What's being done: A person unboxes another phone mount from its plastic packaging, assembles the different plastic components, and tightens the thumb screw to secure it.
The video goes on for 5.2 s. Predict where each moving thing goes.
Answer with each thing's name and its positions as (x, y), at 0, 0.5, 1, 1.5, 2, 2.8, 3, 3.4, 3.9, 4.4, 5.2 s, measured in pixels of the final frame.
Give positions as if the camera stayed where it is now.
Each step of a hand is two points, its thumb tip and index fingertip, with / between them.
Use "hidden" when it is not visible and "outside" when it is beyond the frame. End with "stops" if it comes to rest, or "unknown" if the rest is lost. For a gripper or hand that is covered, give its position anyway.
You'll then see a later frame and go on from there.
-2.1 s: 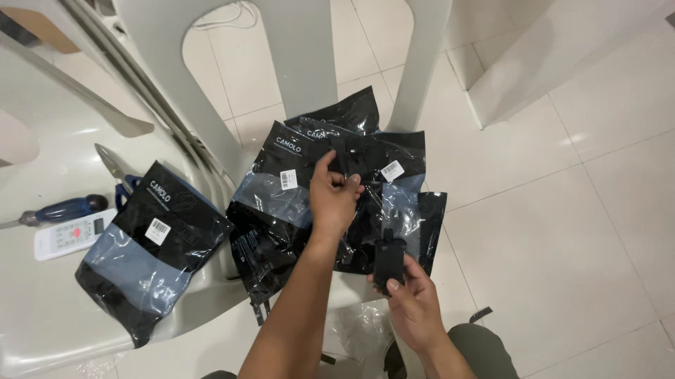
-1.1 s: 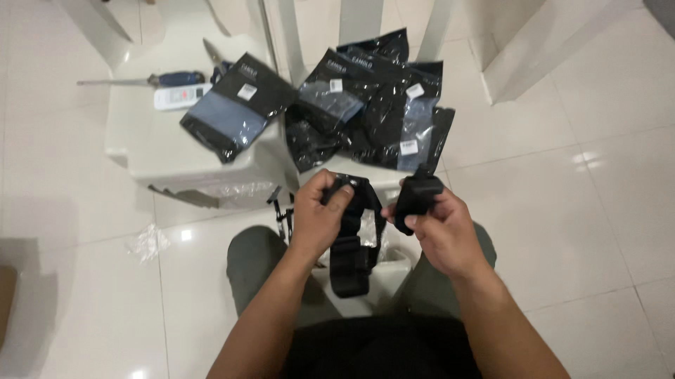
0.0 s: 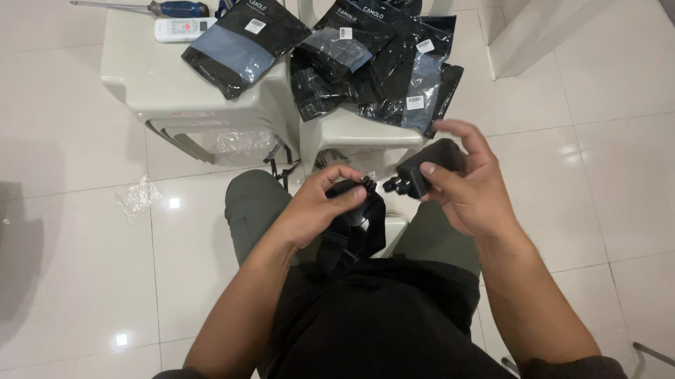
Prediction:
black phone clamp: (428, 168) (423, 181) (427, 178) (423, 195) (421, 200) (415, 216) (409, 219) (404, 223) (402, 221) (400, 212) (400, 204)
black head strap with mount base: (354, 216) (345, 210) (351, 211) (347, 230) (345, 233) (347, 245) (347, 247) (347, 251) (345, 249) (344, 240) (349, 234)
left hand: (363, 190)/(360, 177) (350, 211)/(353, 174) (340, 228)/(355, 198) (329, 221)/(356, 211) (346, 230)/(353, 222) (347, 234)/(348, 233) (348, 235)/(348, 235) (349, 236)/(346, 238) (347, 231)/(345, 238) (343, 218)/(347, 228) (339, 216)/(351, 220)
right hand: (423, 168)/(437, 129) (425, 179)/(427, 164) (420, 199)/(431, 177) (423, 203)/(416, 186) (413, 216)/(411, 193) (406, 234)/(400, 211) (402, 236)/(395, 216) (395, 239)/(390, 224) (394, 238)/(389, 225) (389, 229)/(387, 216) (391, 221)/(387, 208)

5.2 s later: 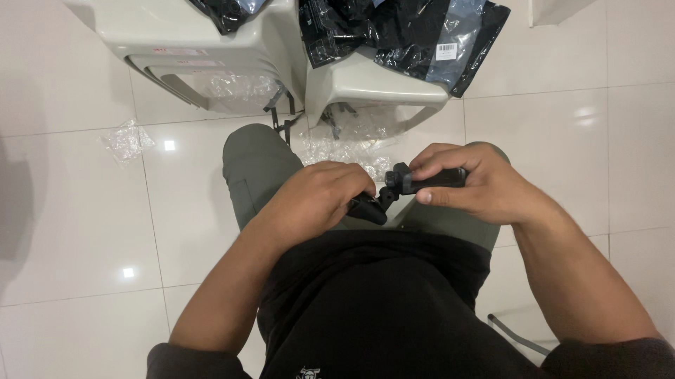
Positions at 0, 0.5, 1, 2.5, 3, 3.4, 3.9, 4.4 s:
black phone clamp: (428, 179) (440, 158) (391, 65) (356, 118) (369, 122) (373, 132) stops
black head strap with mount base: (366, 210) (375, 200) (379, 138) (358, 180) (366, 183) (366, 198) stops
black thumb screw: hidden hidden hidden (391, 149) (385, 163) (391, 178) (398, 180) (401, 180)
left hand: (356, 188)/(370, 194) (366, 171)/(405, 167) (385, 103)/(395, 96) (355, 152)/(362, 136) (368, 160)/(373, 136) (370, 172)/(375, 148) (374, 176)/(378, 151) (375, 177)/(378, 150)
right hand: (416, 199)/(412, 183) (425, 181)/(419, 151) (440, 56)/(439, 43) (397, 155)/(395, 145) (400, 173)/(395, 169) (399, 187)/(398, 174) (400, 185)/(403, 170) (401, 180)/(414, 164)

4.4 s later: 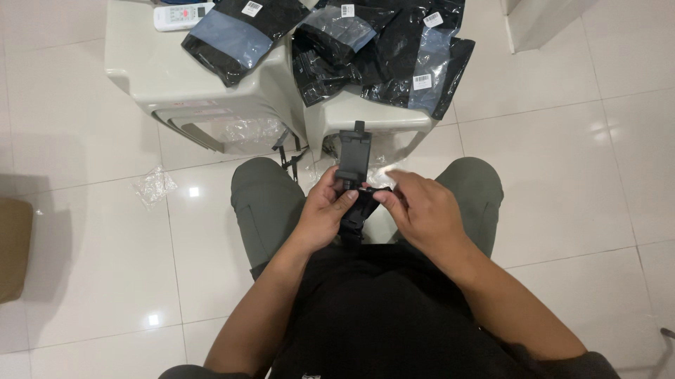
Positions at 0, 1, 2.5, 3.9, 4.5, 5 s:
black thumb screw: (378, 191) (379, 198) (374, 200) (371, 200) stops
left hand: (358, 191)/(359, 168) (356, 196)/(358, 177) (347, 196)/(350, 171) (345, 191)/(358, 169) stops
right hand: (376, 190)/(388, 175) (377, 207)/(385, 180) (370, 213)/(371, 189) (376, 202)/(388, 203) (374, 206)/(372, 193) (376, 203)/(387, 207)

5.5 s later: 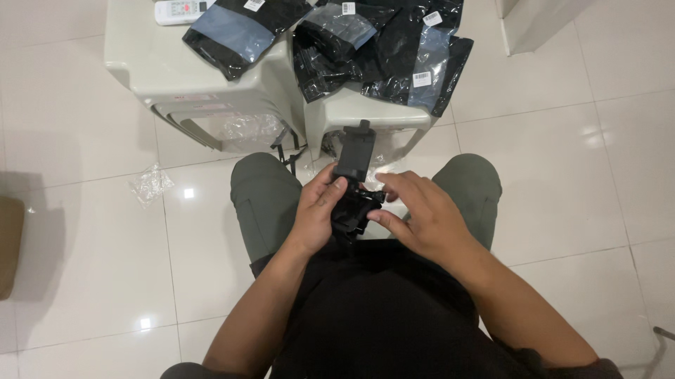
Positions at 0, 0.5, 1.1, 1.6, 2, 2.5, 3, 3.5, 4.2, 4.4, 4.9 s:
black phone clamp: (355, 154) (358, 148) (360, 147) (362, 149) (366, 150) (364, 154) (363, 148) (358, 151) (366, 150) (360, 148) (360, 127)
black head strap with mount base: (352, 214) (354, 209) (357, 209) (358, 208) (362, 210) (360, 212) (359, 210) (355, 216) (362, 216) (358, 214) (357, 190)
black thumb screw: (374, 195) (375, 191) (379, 192) (374, 190) (375, 191) (374, 193) (374, 190) (377, 197) (378, 195) (379, 193) (377, 164)
left hand: (340, 178)/(354, 166) (345, 175)/(356, 157) (348, 177)/(358, 153) (351, 177)/(359, 153) (354, 178)/(361, 155) (354, 182)/(362, 157) (349, 176)/(357, 154) (347, 177)/(354, 152) (358, 179)/(364, 154) (349, 174)/(356, 153) (350, 151)/(357, 132)
right hand: (371, 210)/(377, 180) (377, 197)/(380, 185) (379, 200)/(381, 187) (388, 186)/(390, 200) (385, 188)/(390, 200) (384, 189)/(391, 201) (384, 190)/(393, 200) (371, 207)/(377, 183) (391, 189)/(393, 196) (378, 202)/(384, 177) (376, 171)/(375, 153)

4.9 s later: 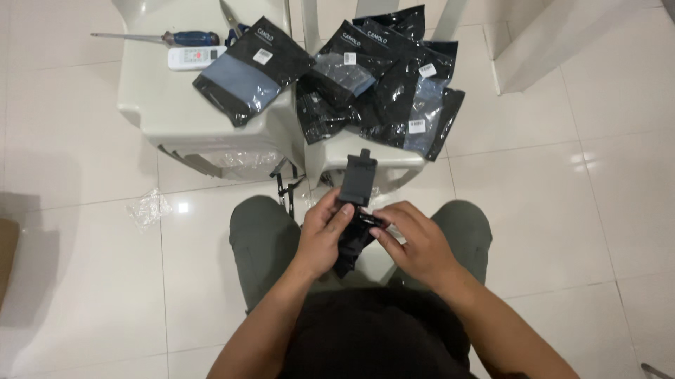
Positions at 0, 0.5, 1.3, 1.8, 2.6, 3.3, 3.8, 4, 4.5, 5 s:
black phone clamp: (358, 181) (363, 115) (364, 134) (380, 166) (377, 174) (349, 157) (313, 137) (300, 130) (295, 131) (385, 173)
black head strap with mount base: (353, 241) (364, 162) (353, 197) (371, 231) (366, 241) (355, 227) (353, 222) (366, 215) (359, 216) (365, 233)
black thumb screw: (373, 220) (377, 151) (378, 174) (387, 207) (383, 214) (373, 193) (346, 164) (336, 152) (330, 149) hidden
left hand: (348, 205)/(355, 184) (355, 134)/(360, 120) (354, 158)/(361, 139) (372, 200)/(378, 173) (367, 206)/(371, 180) (340, 182)/(348, 173) (316, 162)/(318, 155) (301, 156)/(302, 150) (303, 148)/(292, 151) (373, 178)/(376, 175)
right hand: (372, 226)/(371, 209) (376, 152)/(383, 151) (376, 188)/(390, 173) (395, 209)/(400, 222) (392, 211)/(395, 233) (393, 199)/(380, 192) (368, 265)/(377, 254) (418, 234)/(413, 228) (402, 249)/(388, 236) (381, 222)/(368, 210)

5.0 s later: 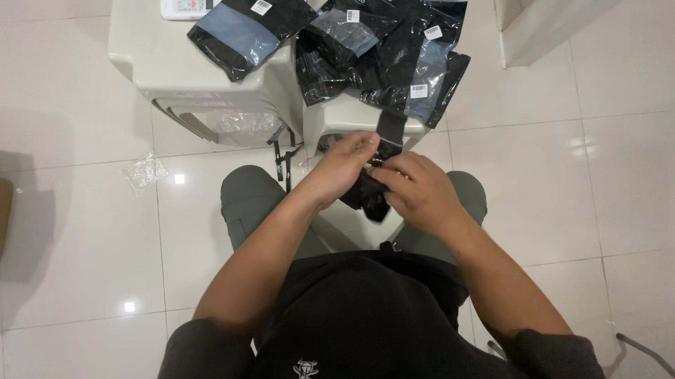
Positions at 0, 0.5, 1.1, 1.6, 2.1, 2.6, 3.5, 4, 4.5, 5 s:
black phone clamp: (390, 133) (365, 153) (452, 153) (435, 125) (384, 137) (406, 165) (383, 152) (369, 131) (365, 113) (395, 133)
black head strap with mount base: (367, 193) (373, 179) (368, 181) (396, 190) (369, 210) (363, 203) (359, 200) (346, 176) (346, 149) (364, 167)
black and blue CAMOLO plastic bag: (250, 27) (250, 27) (250, 27) (250, 27) (250, 27) (250, 27) (250, 27) (250, 27) (251, 23) (294, 74)
left hand: (378, 136)/(381, 136) (359, 176)/(365, 181) (325, 209)/(322, 194) (361, 206)/(351, 171) (374, 173)/(384, 167) (381, 202)/(362, 162) (370, 194)/(363, 187) (351, 164)/(340, 143) (306, 67)/(304, 49) (315, 134)/(319, 133)
right hand: (383, 183)/(372, 170) (396, 183)/(398, 146) (421, 183)/(412, 151) (414, 168)/(403, 162) (386, 195)/(372, 194) (400, 163)/(386, 159) (403, 166)/(380, 159) (362, 156)/(362, 148) (356, 135)/(357, 130) (383, 160)/(385, 143)

